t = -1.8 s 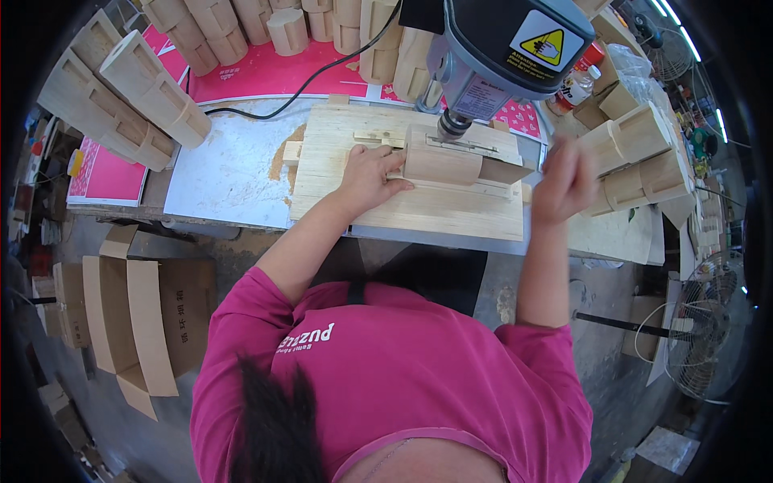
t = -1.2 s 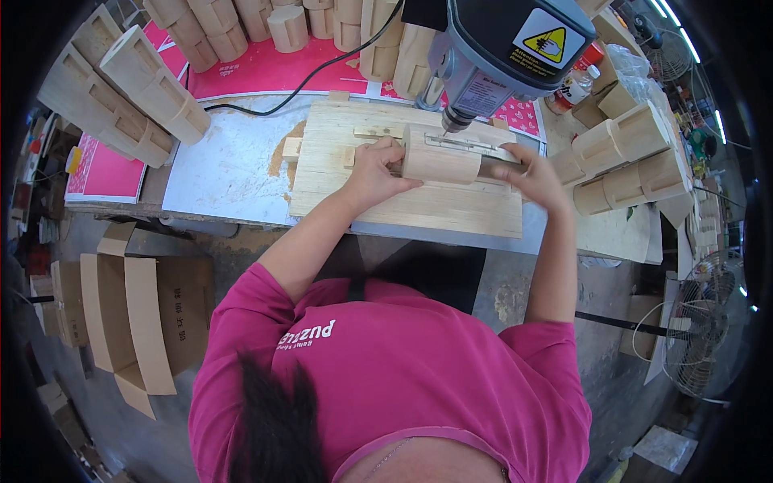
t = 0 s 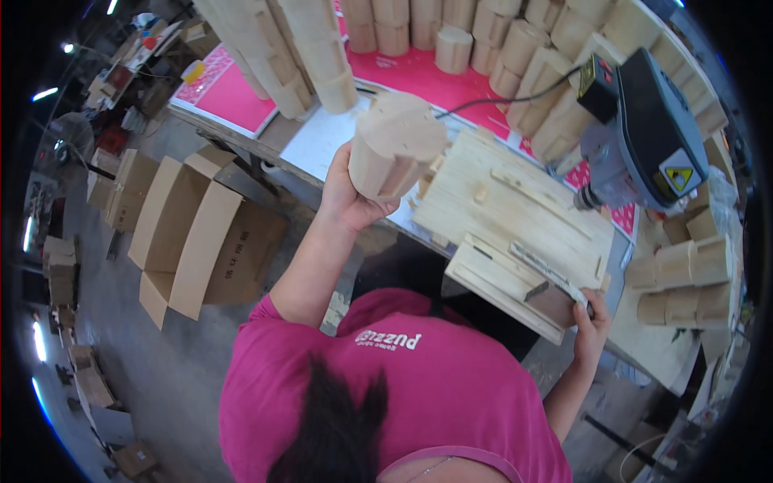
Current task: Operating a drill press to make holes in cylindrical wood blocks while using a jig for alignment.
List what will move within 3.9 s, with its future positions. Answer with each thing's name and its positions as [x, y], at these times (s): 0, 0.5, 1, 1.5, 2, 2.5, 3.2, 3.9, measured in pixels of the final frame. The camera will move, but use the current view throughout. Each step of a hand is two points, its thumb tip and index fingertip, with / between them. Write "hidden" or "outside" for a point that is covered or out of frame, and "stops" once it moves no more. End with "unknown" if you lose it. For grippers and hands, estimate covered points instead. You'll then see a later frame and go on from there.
cylindrical wood block: [394, 147] outside outside stops
cylindrical wood block: [453, 50] [453, 50] [453, 50] [453, 50] [453, 52] [450, 63] [462, 216] [463, 227]
wooden jig with metal guide: [517, 287] [519, 289] [521, 289] [523, 291] [521, 301] [520, 299] [531, 265] [532, 268]
left hand: [352, 136]/[390, 137] outside outside outside [461, 67]/[436, 44] [450, 65]/[428, 47] [480, 207]/[487, 189] [487, 218]/[496, 207]
right hand: [576, 305]/[578, 296] [572, 304]/[574, 297] [570, 308]/[571, 304] [570, 311]/[573, 304] [565, 320]/[569, 310] [564, 320]/[570, 309] [572, 282]/[575, 272] [569, 283]/[573, 272]

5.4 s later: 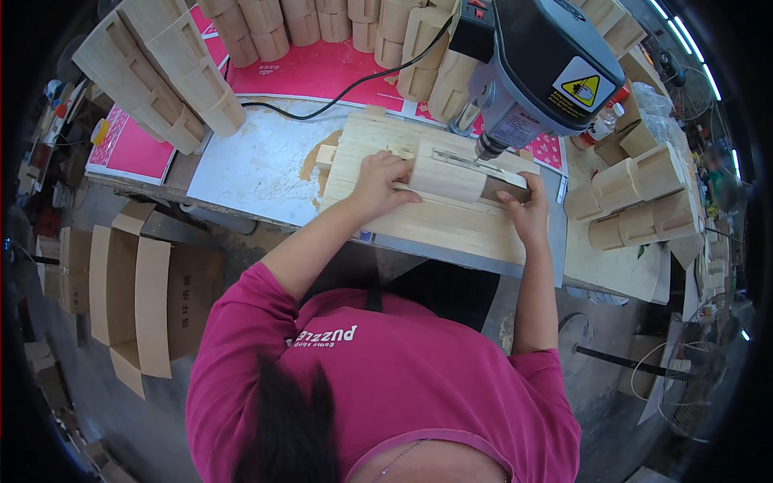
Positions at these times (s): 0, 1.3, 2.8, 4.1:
cylindrical wood block: [448, 174] [443, 171] [444, 176] [314, 184]
wooden jig with metal guide: [490, 190] [486, 193] [448, 196] [447, 274]
left hand: [416, 199]/[418, 166] [409, 200]/[409, 171] [421, 199]/[417, 184] [269, 157]/[280, 158]
right hand: [503, 192]/[518, 177] [538, 185]/[544, 159] [549, 163]/[551, 164] [482, 262]/[485, 255]

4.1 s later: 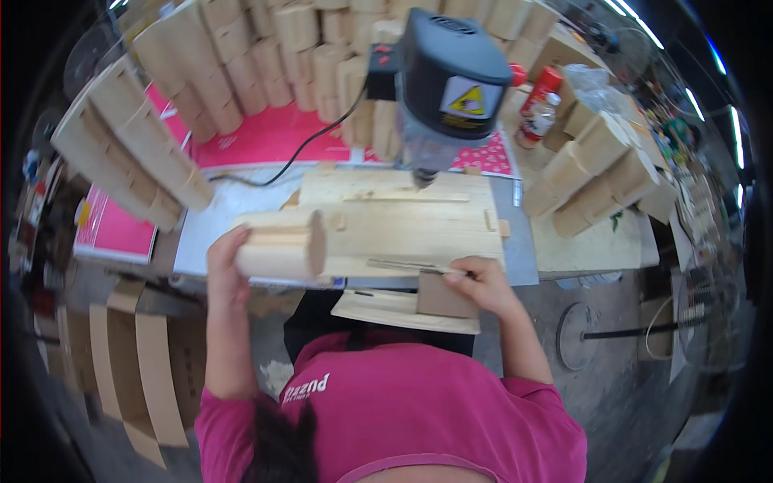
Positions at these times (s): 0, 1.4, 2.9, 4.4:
cylindrical wood block: [279, 245] [408, 227] [394, 207] [419, 207]
wooden jig with metal guide: [419, 299] [447, 236] [437, 214] [455, 211]
left hand: [237, 228]/[247, 227] [384, 258]/[377, 220] [370, 239]/[367, 209] [393, 238]/[390, 208]
right hand: [448, 280]/[450, 273] [466, 233]/[470, 218] [493, 182]/[492, 182] [468, 200]/[465, 192]

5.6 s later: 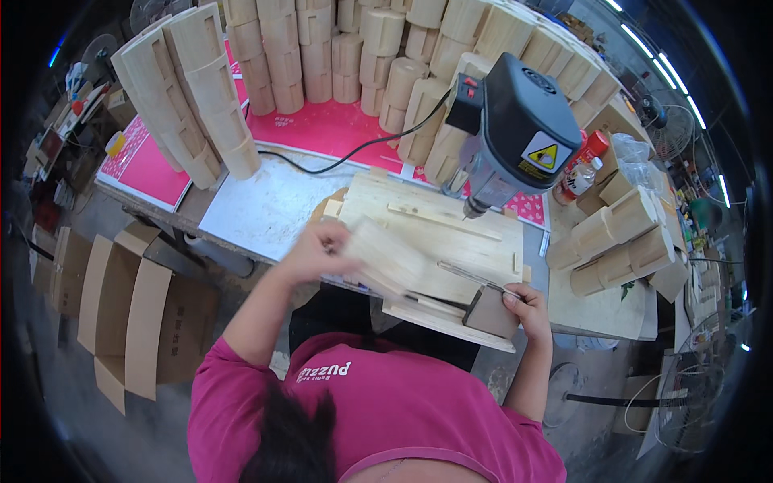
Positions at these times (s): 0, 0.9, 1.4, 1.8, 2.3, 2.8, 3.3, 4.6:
cylindrical wood block: [385, 258] [412, 270] [434, 250] [438, 230] [438, 231] [436, 229] [434, 230] [458, 238]
wooden jig with metal guide: [465, 309] [451, 287] [471, 266] [473, 245] [473, 245] [473, 247] [471, 247] [494, 254]
left hand: [358, 261]/[352, 251] [392, 254]/[387, 258] [408, 275]/[411, 245] [408, 253]/[411, 222] [405, 256]/[408, 227] [404, 255]/[408, 228] [404, 253]/[407, 230] [425, 260]/[432, 233]
right hand: [501, 296]/[500, 291] [484, 288]/[487, 273] [487, 268]/[499, 256] [485, 243]/[498, 228] [489, 250]/[505, 222] [599, 122]/[591, 117] [552, 218]/[550, 213] [545, 229]/[535, 230]

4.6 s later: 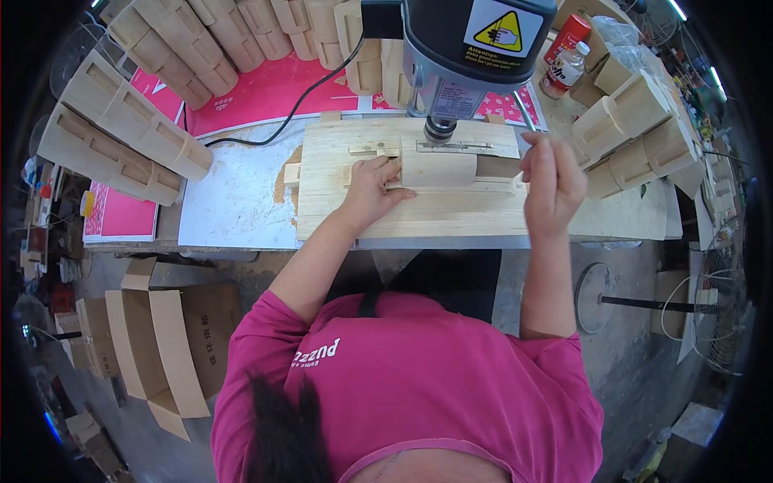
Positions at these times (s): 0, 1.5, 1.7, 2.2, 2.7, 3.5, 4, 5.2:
cylindrical wood block: [438, 164] [308, 212] [260, 209] [206, 214] [180, 203] [173, 194] stops
cylindrical wood block: [356, 33] [356, 33] [356, 33] [356, 33] [356, 33] [356, 33] [356, 26] [352, 215]
wooden jig with metal guide: [486, 171] [455, 250] [449, 252] [445, 254] [445, 254] [441, 257] [442, 254] [446, 213]
left hand: [409, 198]/[407, 166] [276, 210]/[282, 197] [209, 204]/[231, 192] [174, 222]/[186, 211] [189, 194]/[172, 198] [348, 48]/[325, 28] [357, 48]/[346, 23] [359, 196]/[361, 174]
right hand: [536, 137]/[523, 140] [500, 221]/[497, 217] [483, 219]/[482, 219] [475, 223]/[479, 225] [478, 225]/[480, 225] [478, 235]/[477, 232] [475, 232]/[474, 229] [486, 213]/[484, 193]

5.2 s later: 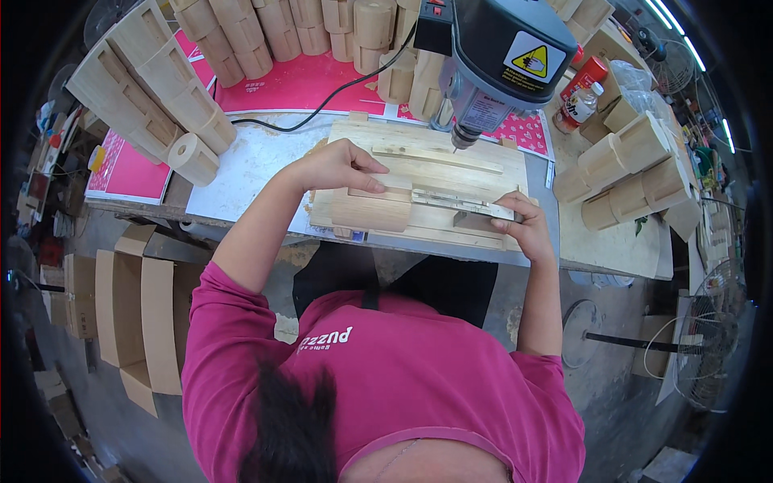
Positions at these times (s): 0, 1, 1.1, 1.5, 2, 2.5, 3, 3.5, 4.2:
cylindrical wood block: [371, 205] [422, 202] [424, 201] [442, 170] [427, 167] [425, 167] [429, 165] [456, 170] [454, 170]
wooden jig with metal guide: [454, 221] [467, 217] [468, 218] [485, 186] [470, 183] [469, 183] [472, 183] [496, 186] [493, 185]
drill press feed lever: hidden hidden hidden hidden hidden [557, 109] [527, 140] stops
left hand: [378, 191]/[382, 172] [380, 181]/[381, 175] [390, 229]/[385, 202] [412, 203]/[408, 168] [396, 199]/[396, 174] [394, 200]/[392, 172] [397, 200]/[396, 172] [422, 200]/[422, 176] [421, 202]/[421, 173]
right hand: [491, 226]/[493, 208] [483, 219]/[496, 201] [486, 220]/[503, 202] [500, 187]/[516, 171] [562, 120]/[572, 99] [572, 84]/[570, 93] [512, 169]/[510, 160] [559, 46]/[569, 61] [513, 173]/[511, 161]

